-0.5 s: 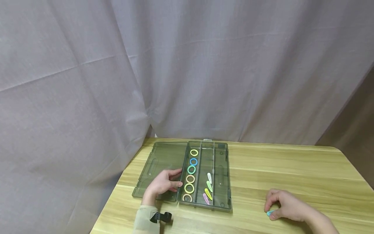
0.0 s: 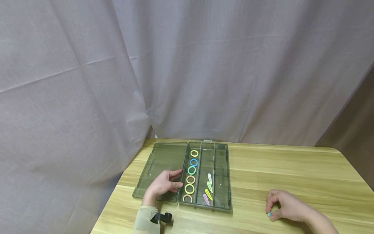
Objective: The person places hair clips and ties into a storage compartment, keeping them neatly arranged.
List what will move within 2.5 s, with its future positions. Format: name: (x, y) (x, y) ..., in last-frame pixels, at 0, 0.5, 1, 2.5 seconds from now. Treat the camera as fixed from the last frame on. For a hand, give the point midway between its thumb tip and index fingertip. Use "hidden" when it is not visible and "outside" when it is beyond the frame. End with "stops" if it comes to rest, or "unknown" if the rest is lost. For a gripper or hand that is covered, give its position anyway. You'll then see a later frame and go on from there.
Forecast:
light blue hair clip: (270, 214) (258, 201) (247, 189) hidden
right hand: (274, 215) (270, 208) (250, 189) unknown

